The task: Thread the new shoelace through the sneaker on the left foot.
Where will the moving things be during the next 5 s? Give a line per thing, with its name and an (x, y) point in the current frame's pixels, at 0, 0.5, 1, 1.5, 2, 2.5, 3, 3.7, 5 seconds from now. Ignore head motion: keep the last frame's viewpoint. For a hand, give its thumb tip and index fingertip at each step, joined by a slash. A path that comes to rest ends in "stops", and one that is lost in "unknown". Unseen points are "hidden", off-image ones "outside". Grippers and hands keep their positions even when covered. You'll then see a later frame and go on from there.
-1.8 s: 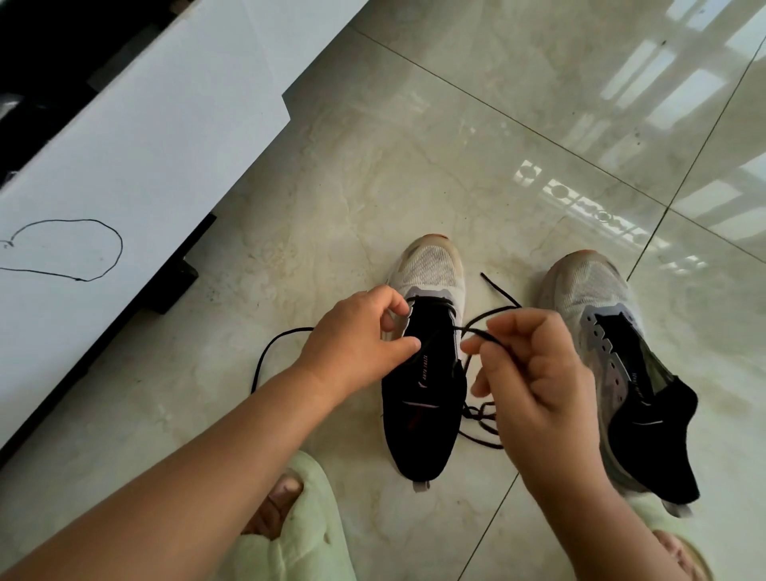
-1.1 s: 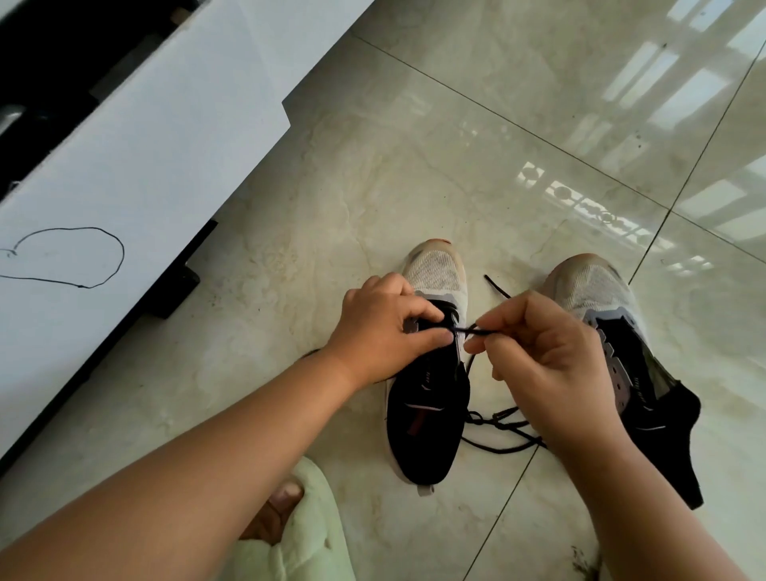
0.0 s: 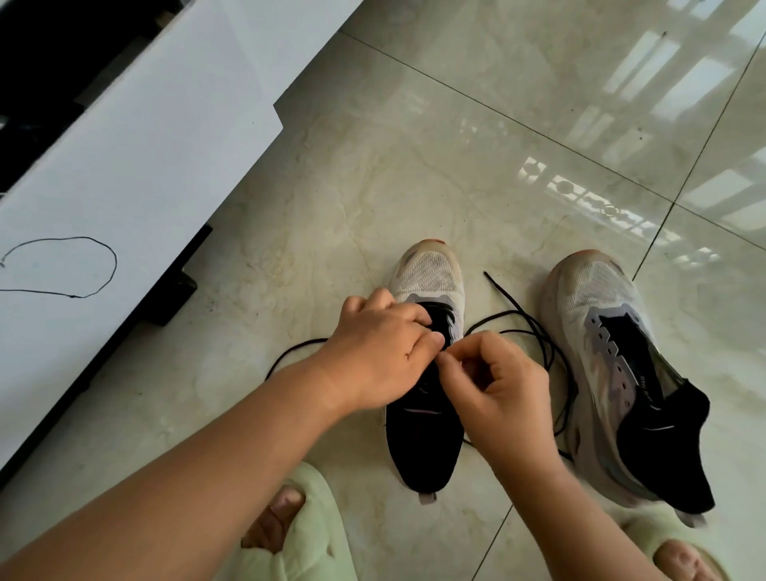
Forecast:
white and black sneaker: (426, 381) (418, 365) (419, 365) (439, 381) (439, 377) (442, 376) (439, 391) stops
black shoelace: (440, 341) (418, 306) (402, 289) (405, 288) (410, 288) (420, 297) (396, 283) (415, 293) (402, 301)
left hand: (444, 327)/(442, 330) (407, 306)/(422, 282) (377, 290)/(387, 283) (387, 293)/(393, 294) (405, 287)/(414, 292) (393, 322)/(394, 340) (403, 287)/(415, 294) (402, 294)/(427, 271) (380, 318)/(384, 318)
right hand: (443, 354)/(448, 366) (428, 321)/(436, 295) (433, 299)/(436, 308) (433, 274)/(429, 283) (420, 288)/(409, 272) (470, 319)/(475, 338) (378, 333)/(385, 327) (424, 300)/(420, 308) (441, 302)/(437, 301)

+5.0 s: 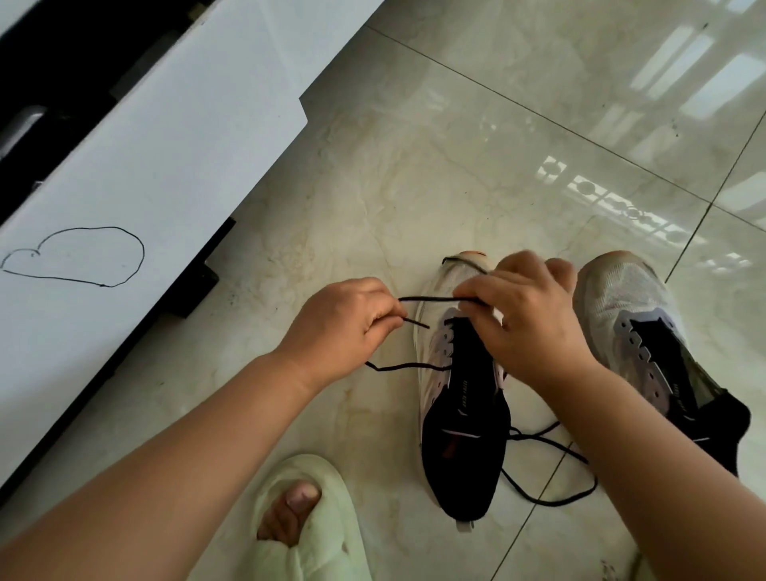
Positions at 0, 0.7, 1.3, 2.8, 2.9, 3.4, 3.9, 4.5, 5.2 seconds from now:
white and black sneaker: (463, 389) (463, 389) (458, 390) (460, 407) (454, 402) (440, 378) (438, 371) (443, 380) (445, 372)
black shoelace: (425, 300) (441, 313) (439, 299) (433, 300) (433, 306) (488, 355) (492, 340) (490, 304) (490, 268)
left hand: (402, 316)/(405, 316) (431, 335)/(417, 351) (424, 330)/(415, 338) (456, 372)/(431, 337) (447, 362)/(421, 335) (416, 331)/(405, 305) (430, 317)/(423, 299) (453, 331)/(428, 348) (485, 357)/(454, 355)
right hand: (465, 302)/(460, 300) (476, 339)/(460, 340) (453, 341)/(450, 331) (450, 353)/(449, 358) (452, 357)/(460, 365) (509, 343)/(525, 365) (515, 358)/(517, 373) (482, 322)/(479, 345) (511, 295)/(489, 307)

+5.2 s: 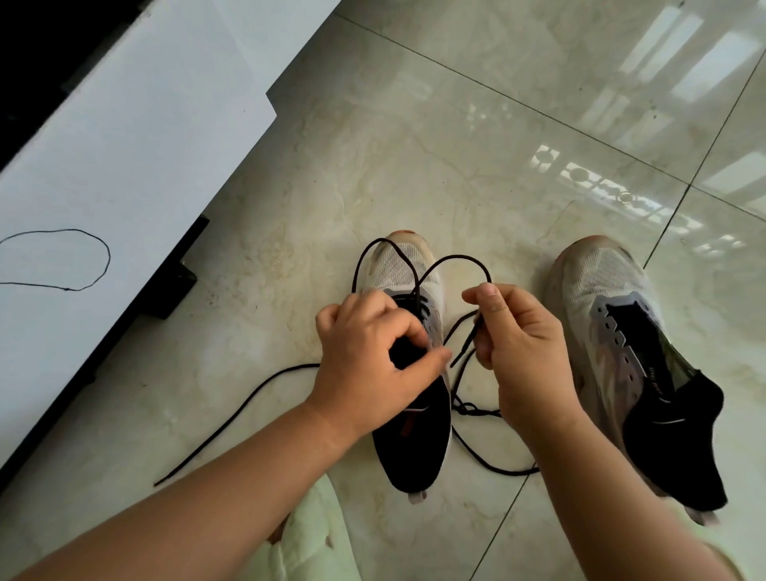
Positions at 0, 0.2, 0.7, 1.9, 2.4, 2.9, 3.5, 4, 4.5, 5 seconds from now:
white and black sneaker: (413, 363) (416, 359) (416, 358) (415, 370) (420, 375) (432, 351) stops
black shoelace: (461, 258) (461, 257) (428, 281) (440, 290) (439, 298) (387, 291) (429, 311) (429, 305) (453, 289) (468, 322)
left hand: (456, 347)/(427, 346) (466, 343)/(453, 330) (439, 339)/(427, 346) (444, 324)/(436, 321) (425, 334)/(418, 343) (340, 334)/(338, 317) (434, 312)/(426, 305) (426, 313)/(411, 320) (426, 305)/(407, 313) (414, 303)/(394, 313)
right hand: (483, 284)/(461, 297) (489, 279)/(468, 293) (450, 345)/(427, 320) (443, 326)/(439, 332) (445, 355)/(465, 368) (450, 347)/(475, 352) (446, 300)/(446, 291) (445, 301)/(444, 306) (454, 312)/(456, 321) (499, 324)/(501, 335)

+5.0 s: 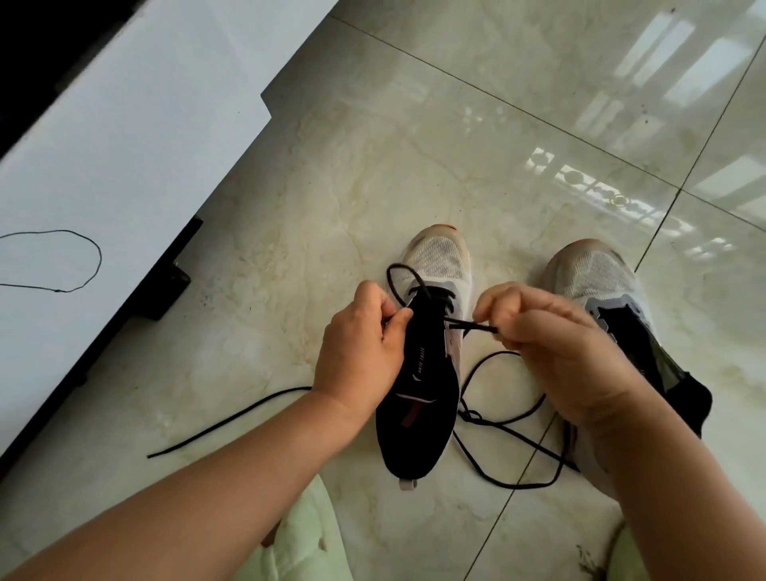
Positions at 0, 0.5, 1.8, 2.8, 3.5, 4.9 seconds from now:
black shoelace: (461, 325) (474, 315) (462, 331) (460, 322) (469, 319) (402, 338)
left hand: (408, 305)/(388, 316) (405, 305)/(386, 316) (406, 300)/(386, 311) (423, 324)/(422, 305) (443, 331)/(441, 325) (394, 342)/(392, 331)
right hand: (492, 326)/(493, 338) (530, 321)/(538, 339) (480, 339)/(481, 351) (441, 337)/(466, 343) (446, 340)/(464, 353) (444, 338)/(460, 332)

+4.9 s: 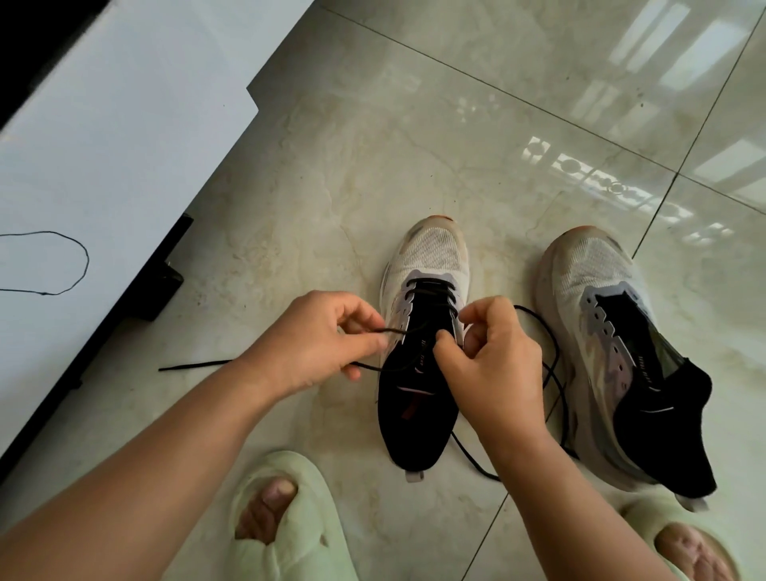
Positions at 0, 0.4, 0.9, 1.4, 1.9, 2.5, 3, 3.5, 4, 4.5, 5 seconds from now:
white and black sneaker: (423, 347) (410, 353) (410, 353) (410, 353) (410, 353) (410, 353) (411, 353) (413, 352) (409, 353) (411, 351) (409, 340)
black shoelace: (397, 332) (402, 287) (385, 274) (392, 288) (373, 289) (379, 257) (378, 269) (370, 277) (382, 282) (385, 283) (435, 302)
left hand: (390, 337)/(387, 325) (405, 289)/(406, 282) (391, 282)/(389, 287) (384, 288)/(387, 286) (388, 288)/(381, 293) (366, 291)/(364, 302) (384, 303)/(391, 307) (385, 302)/(395, 302) (395, 307)/(403, 299) (403, 324)/(397, 297) (388, 307)/(378, 274)
right hand: (440, 331)/(455, 324) (406, 297)/(396, 277) (407, 294)/(376, 235) (415, 291)/(400, 279) (399, 305)/(370, 257) (443, 297)/(452, 281) (407, 315)/(404, 303) (407, 312)/(402, 299) (407, 313)/(398, 307) (415, 320)/(423, 330) (453, 308)/(451, 317)

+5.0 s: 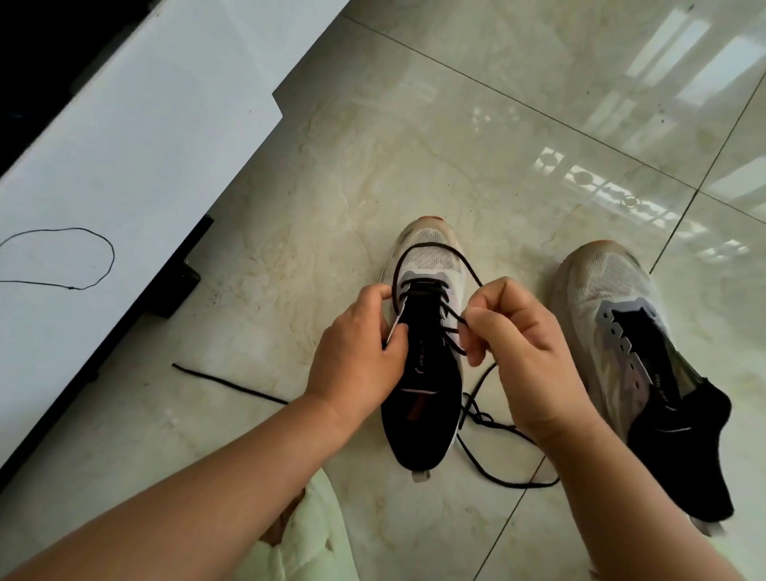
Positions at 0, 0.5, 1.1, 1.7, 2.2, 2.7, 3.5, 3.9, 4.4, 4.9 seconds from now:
black shoelace: (452, 311) (465, 296) (469, 287) (466, 294) (469, 279) (457, 282) (461, 309) (465, 304) (461, 294) (438, 330)
left hand: (403, 314)/(394, 281) (431, 336)/(430, 316) (422, 314)/(413, 318) (434, 281)/(469, 235) (460, 262)/(462, 273) (428, 247)/(429, 249) (451, 333)/(447, 328) (453, 328)/(452, 316) (455, 324)/(453, 326) (413, 328)/(406, 335)
right hand: (471, 318)/(468, 327) (508, 307)/(497, 296) (521, 280)/(514, 270) (495, 296)/(479, 286) (469, 325)/(460, 323) (488, 337)/(473, 341) (475, 322)/(467, 317) (472, 326)/(467, 327) (455, 327)/(447, 322) (459, 343)/(479, 367)

